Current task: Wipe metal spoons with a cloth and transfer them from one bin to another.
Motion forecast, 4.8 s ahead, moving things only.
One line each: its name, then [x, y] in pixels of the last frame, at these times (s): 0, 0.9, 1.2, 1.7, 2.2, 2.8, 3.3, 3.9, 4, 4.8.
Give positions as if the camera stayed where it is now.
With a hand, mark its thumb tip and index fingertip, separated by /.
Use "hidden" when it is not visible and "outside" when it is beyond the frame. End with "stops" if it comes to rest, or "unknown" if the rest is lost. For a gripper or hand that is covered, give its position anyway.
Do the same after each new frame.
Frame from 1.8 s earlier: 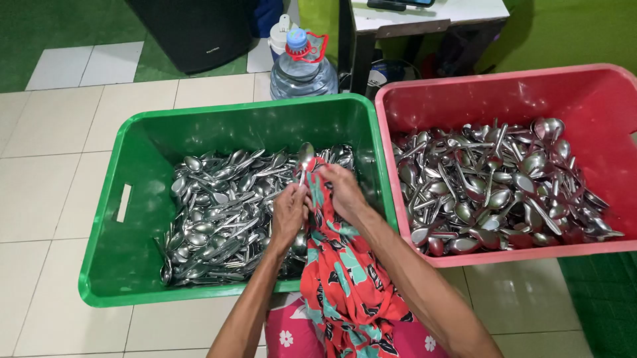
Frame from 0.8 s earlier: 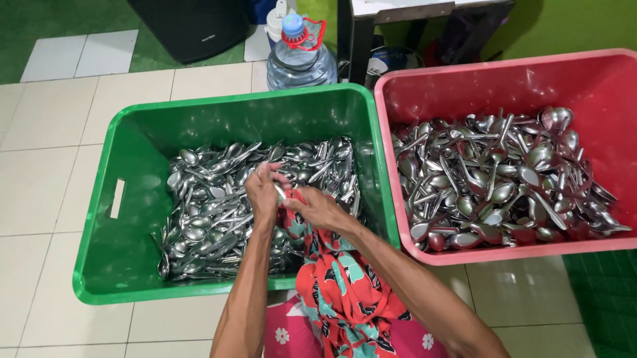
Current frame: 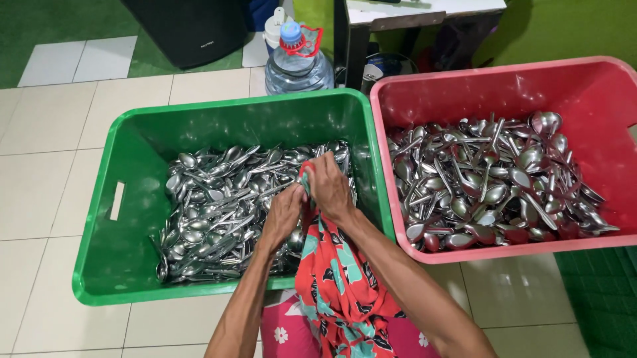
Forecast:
red and teal patterned cloth: [338, 276] [343, 278] [342, 279] [343, 292] [336, 298] [338, 296] [333, 288] [334, 294] [333, 295] [338, 276]
metal spoon: [304, 185] [294, 173] [291, 182] [273, 192] [393, 125] hidden hidden hidden hidden hidden
metal spoon: hidden hidden hidden hidden hidden hidden hidden [306, 158] [340, 165] [297, 171]
left hand: [300, 189]/[306, 204] [298, 184]/[293, 201] [280, 178]/[289, 185] [267, 188]/[280, 199] [326, 119]/[327, 115] [267, 192]/[266, 191] [274, 187]/[273, 185] [300, 178]/[300, 179] [327, 188]/[330, 185] [284, 192]/[292, 199]
right hand: [308, 166]/[310, 164] [298, 181]/[300, 179] [292, 193]/[301, 195] [291, 211]/[291, 207] [289, 232]/[291, 233] [288, 255]/[298, 254] [286, 252]/[296, 250] [291, 250]/[300, 250] [290, 255]/[298, 249] [313, 171]/[308, 169]

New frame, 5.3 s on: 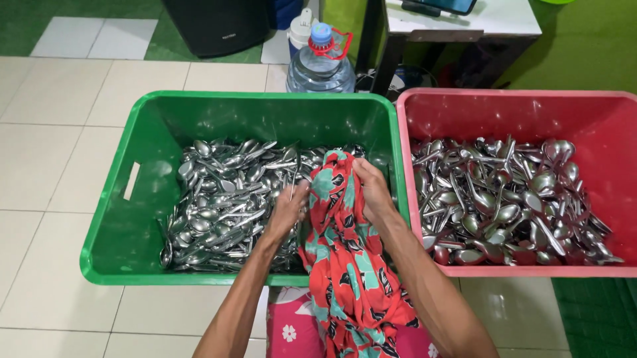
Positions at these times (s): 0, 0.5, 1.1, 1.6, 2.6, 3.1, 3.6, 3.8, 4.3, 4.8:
red and teal patterned cloth: [348, 266] [351, 267] [352, 283] [349, 275] [355, 270] [349, 282] [350, 264] [353, 273] [349, 280] [350, 273]
metal spoon: [296, 174] [282, 158] [310, 184] [315, 179] [312, 175] [314, 176] [325, 169] [330, 163] [308, 191] [291, 189]
left hand: [306, 180]/[308, 196] [282, 176]/[291, 186] [308, 194]/[313, 205] [309, 196]/[313, 206] [297, 195]/[303, 208] [301, 195]/[308, 209] [308, 192]/[317, 206] [320, 190]/[324, 218] [294, 157]/[307, 158] [280, 147]/[302, 155]
right hand: [354, 161]/[346, 162] [346, 175]/[347, 175] [312, 178]/[317, 166] [325, 169]/[329, 162] [341, 156]/[346, 146] [319, 184]/[321, 181] [353, 146]/[339, 154] [314, 176]/[318, 177] [298, 190]/[312, 202] [329, 164]/[322, 152]

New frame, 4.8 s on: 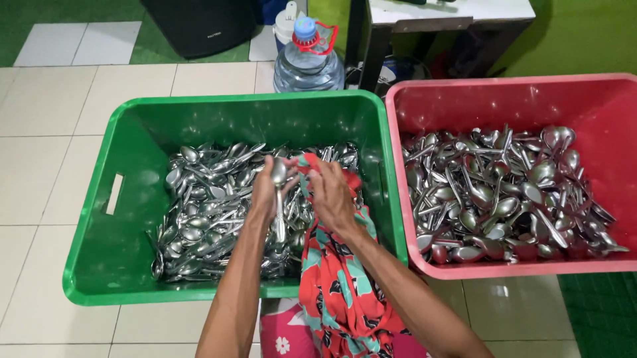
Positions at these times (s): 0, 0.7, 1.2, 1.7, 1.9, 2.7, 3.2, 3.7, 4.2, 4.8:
red and teal patterned cloth: [343, 281] [342, 299] [346, 284] [343, 279] [342, 283] [343, 274] [342, 273] [345, 274] [345, 281] [343, 291]
metal spoon: [280, 197] [273, 184] [295, 163] [301, 170] [311, 182] [286, 161] [298, 156] [307, 160] [305, 165] [283, 192]
left hand: [265, 154]/[289, 160] [245, 156]/[259, 161] [288, 172]/[305, 181] [296, 180]/[304, 189] [305, 181]/[311, 191] [294, 173]/[299, 172] [296, 170]/[301, 170] [313, 168]/[303, 158] [294, 167]/[291, 162] [267, 161]/[284, 165]
right hand: [315, 170]/[309, 157] [298, 219]/[298, 209] [331, 173]/[323, 159] [333, 164]/[331, 148] [318, 170]/[318, 159] [328, 171]/[314, 163] [313, 185]/[312, 164] [311, 169]/[310, 171] [310, 175]/[313, 189] [296, 204]/[304, 220]

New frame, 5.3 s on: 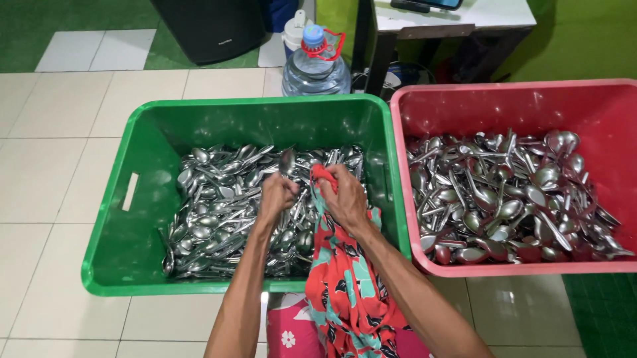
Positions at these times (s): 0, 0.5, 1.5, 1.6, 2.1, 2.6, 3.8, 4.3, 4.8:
red and teal patterned cloth: [348, 278] [348, 281] [353, 276] [355, 280] [356, 273] [351, 262] [353, 275] stops
metal spoon: [285, 170] [312, 183] hidden hidden hidden hidden hidden hidden hidden
left hand: [278, 166]/[300, 187] [304, 190]/[314, 191] [326, 158]/[314, 147] [331, 165]/[315, 155] [292, 183]/[289, 187] [283, 203]/[280, 205] [304, 197]/[305, 218] [301, 197]/[305, 219] [301, 198]/[309, 205]
right hand: [323, 185]/[325, 175] [335, 171]/[336, 166] [343, 174]/[340, 175] [329, 174]/[330, 166] [338, 165]/[340, 158] [334, 166]/[334, 159] [332, 164]/[330, 157] [344, 157]/[339, 153] [331, 174]/[330, 168]

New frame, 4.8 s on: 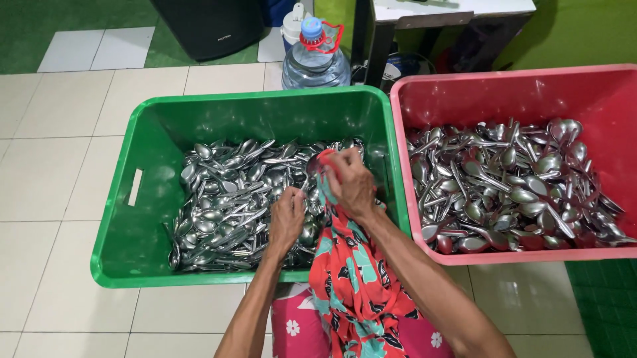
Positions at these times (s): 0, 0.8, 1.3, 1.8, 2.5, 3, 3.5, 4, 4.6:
metal spoon: [310, 177] [308, 184] [314, 187] [301, 178] [295, 161] [307, 194] [292, 181] [293, 186] [310, 147]
left hand: [297, 192]/[305, 198] [304, 196]/[305, 204] [307, 197]/[311, 205] [315, 187]/[314, 181] [291, 184]/[298, 180] [309, 202]/[314, 187] [287, 199]/[296, 193] [291, 184]/[291, 184] [312, 188]/[316, 180]
right hand: [327, 167]/[326, 161] [327, 171]/[326, 169] [322, 166]/[329, 151] [340, 157]/[342, 168] [340, 156]/[335, 156] [319, 168]/[321, 171] [345, 148]/[347, 154] [302, 199]/[307, 198] [322, 165]/[321, 166]

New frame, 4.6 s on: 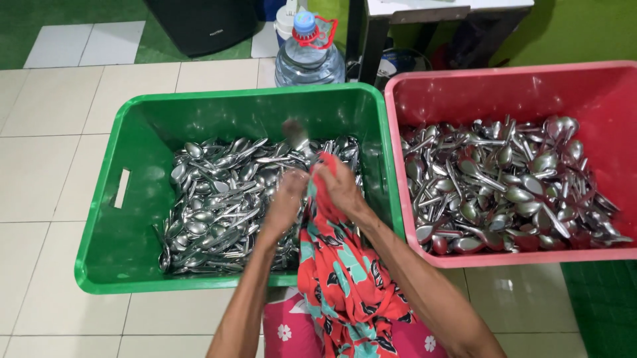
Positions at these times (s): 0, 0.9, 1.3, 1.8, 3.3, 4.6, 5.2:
red and teal patterned cloth: [346, 271] [348, 284] [343, 280] [345, 282] [347, 276] [348, 286] [347, 273]
metal spoon: [303, 145] [286, 170] [274, 173] [307, 169] [308, 166] [277, 194] [286, 168]
left hand: [305, 187]/[309, 179] [294, 175]/[309, 180] [280, 171]/[303, 170] [295, 189]/[306, 204] [301, 194]/[303, 175] [256, 165]/[269, 161] [271, 154]/[286, 159]
right hand: [315, 164]/[315, 164] [300, 186]/[306, 193] [299, 185]/[302, 194] [308, 185]/[308, 179] [301, 181]/[306, 178] [305, 208]/[298, 209] [312, 166]/[309, 155]

